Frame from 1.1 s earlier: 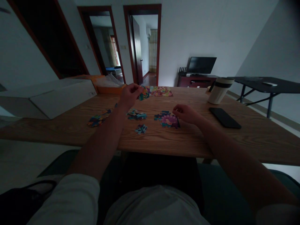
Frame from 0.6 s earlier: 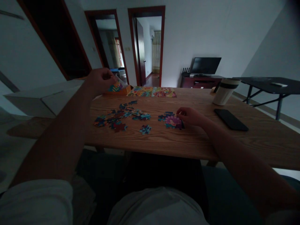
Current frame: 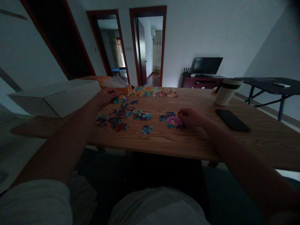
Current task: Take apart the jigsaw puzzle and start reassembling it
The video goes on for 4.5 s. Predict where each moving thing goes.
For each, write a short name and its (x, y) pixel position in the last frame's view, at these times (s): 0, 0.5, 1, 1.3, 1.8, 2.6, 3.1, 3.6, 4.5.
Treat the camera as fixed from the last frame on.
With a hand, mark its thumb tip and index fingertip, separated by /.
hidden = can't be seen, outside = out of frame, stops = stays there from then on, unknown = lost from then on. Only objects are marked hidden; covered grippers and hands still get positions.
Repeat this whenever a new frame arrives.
turquoise puzzle piece: (146, 116) (146, 116) (146, 116) (146, 116) (146, 116) (149, 115) (149, 115) (155, 116) (157, 114)
left hand: (121, 94)/(119, 96) (116, 96)/(113, 96) (123, 112)/(121, 110) (130, 118)/(132, 112) (127, 118)/(133, 112) (151, 120)/(152, 114) (149, 120)/(153, 113) (156, 117)/(157, 112) (157, 112)/(156, 109)
right hand: (178, 117)/(178, 118) (179, 117)/(178, 118) (178, 118)/(178, 119) (179, 118)/(178, 119) (178, 118)/(177, 119) (166, 128)/(165, 115) (179, 130)/(173, 119) (184, 131)/(177, 115) (187, 115)/(183, 112)

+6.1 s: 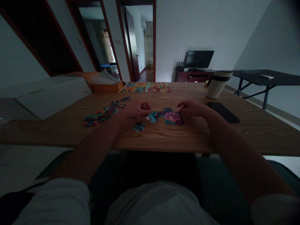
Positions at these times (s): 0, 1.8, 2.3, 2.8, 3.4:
turquoise puzzle piece: (152, 117) (134, 115) (134, 115) (134, 115) hidden
dark blue and maroon puzzle piece: hidden hidden (99, 107) (105, 104) (157, 117)
left hand: (152, 113)/(149, 110) (109, 118)/(109, 112) (107, 114)/(106, 107) (111, 108)/(111, 104) (156, 116)/(156, 115)

